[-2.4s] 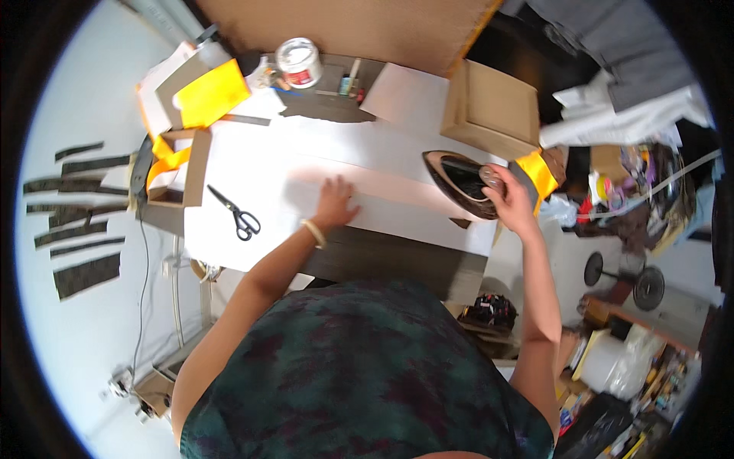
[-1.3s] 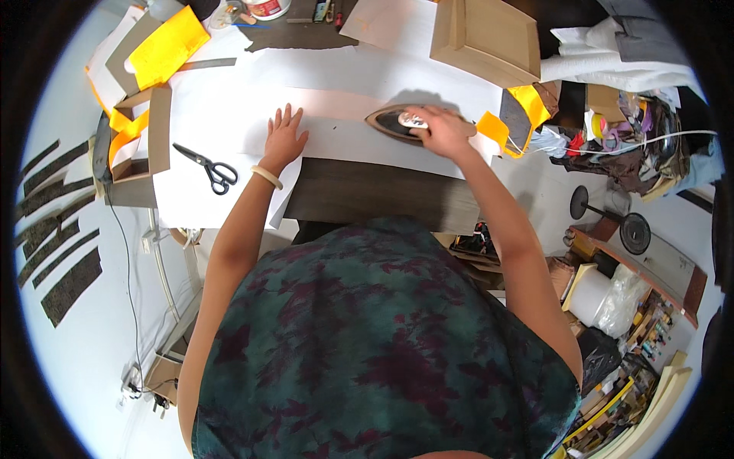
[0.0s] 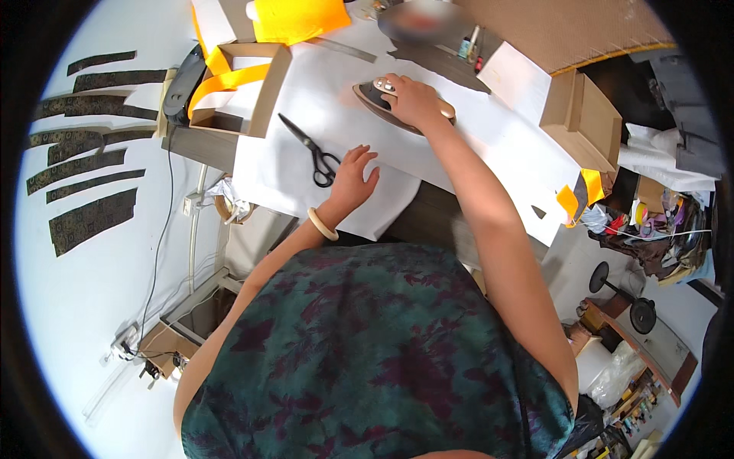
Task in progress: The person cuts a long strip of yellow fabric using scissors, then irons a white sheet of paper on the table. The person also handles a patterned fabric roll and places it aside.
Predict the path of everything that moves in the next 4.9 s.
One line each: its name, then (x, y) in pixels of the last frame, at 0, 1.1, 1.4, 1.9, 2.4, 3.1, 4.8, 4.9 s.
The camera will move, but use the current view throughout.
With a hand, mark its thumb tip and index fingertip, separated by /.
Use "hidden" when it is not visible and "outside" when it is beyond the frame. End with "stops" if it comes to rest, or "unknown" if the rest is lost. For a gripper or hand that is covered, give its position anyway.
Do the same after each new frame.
cordless clothes iron: (393, 104) (357, 106) (379, 110) (438, 125) (460, 142) (432, 124) (220, 71) (202, 75)
long yellow fabric strip with pale paper backing: (459, 140) (459, 140) (459, 140) (396, 112) (408, 116) (369, 105) (447, 143) (447, 143)
left hand: (375, 170)/(374, 155) (321, 148)/(322, 139) (336, 112)/(333, 103) (363, 95)/(354, 97) (358, 95)/(352, 98) (277, 73)/(268, 79) (278, 171)/(279, 163) (268, 173)/(268, 166)
right hand: (386, 94)/(389, 78) (352, 85)/(371, 80) (374, 95)/(387, 82) (434, 123)/(446, 114) (458, 144)/(470, 131) (422, 125)/(437, 116) (241, 64)/(233, 40) (224, 64)/(216, 42)

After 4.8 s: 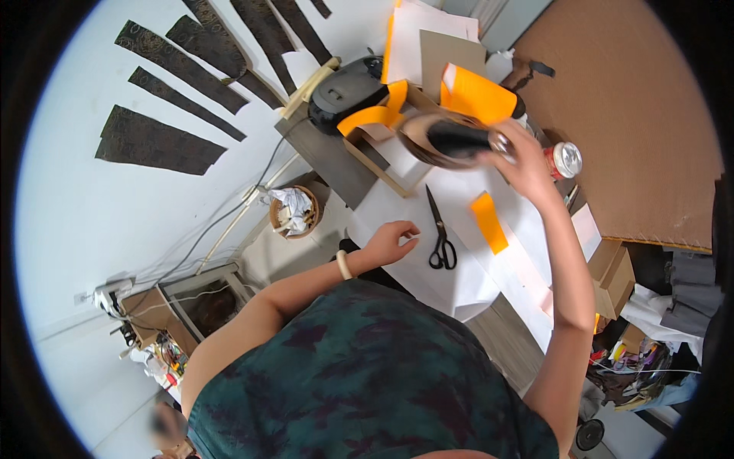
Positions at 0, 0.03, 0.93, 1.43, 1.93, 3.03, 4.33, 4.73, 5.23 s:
cordless clothes iron: (450, 139) (425, 124) (359, 74) stops
black scissors: (440, 233) (440, 233) (440, 233) (440, 233) (440, 233) (533, 373) (548, 351) stops
long yellow fabric strip with pale paper backing: (518, 259) (518, 259) (518, 259) (518, 259) (518, 259) (518, 259) (513, 280) (508, 277) (503, 274)
left hand: (416, 241)/(416, 233) (406, 238)/(406, 230) (349, 178)/(351, 175) (434, 199)/(439, 192) (468, 223)/(471, 219) (559, 316)/(564, 304) (557, 320)/(553, 313) stops
right hand: (482, 157)/(487, 130) (463, 140)/(466, 113) (436, 119)/(439, 123) (483, 263)/(485, 261) (493, 296)/(494, 293) (510, 387)/(519, 381) (533, 363)/(533, 357) stops

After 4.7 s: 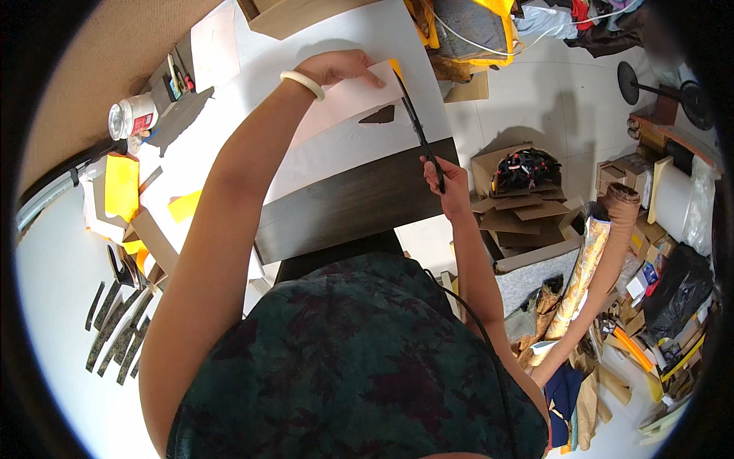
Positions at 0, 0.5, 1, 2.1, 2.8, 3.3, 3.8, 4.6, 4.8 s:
black scissors: (419, 132) (418, 132) (419, 133) (453, 135) (364, 81) (307, 55) stops
long yellow fabric strip with pale paper backing: (319, 117) (319, 117) (319, 118) (287, 127) stops
left hand: (379, 85)/(378, 78) (380, 84)/(378, 79) (381, 86)/(377, 77) (408, 86)/(395, 62) (363, 193)/(362, 177) (272, 224)/(267, 221) (303, 201)/(302, 191) (455, 92)/(451, 98) (525, 61)/(511, 60)
right hand: (427, 164)/(421, 158) (425, 168)/(422, 159) (423, 168)/(419, 160) (446, 173)/(446, 163) (407, 104)/(399, 83) (355, 71)/(348, 65) (440, 227)/(441, 212) (542, 146)/(540, 142) (558, 110)/(566, 93)

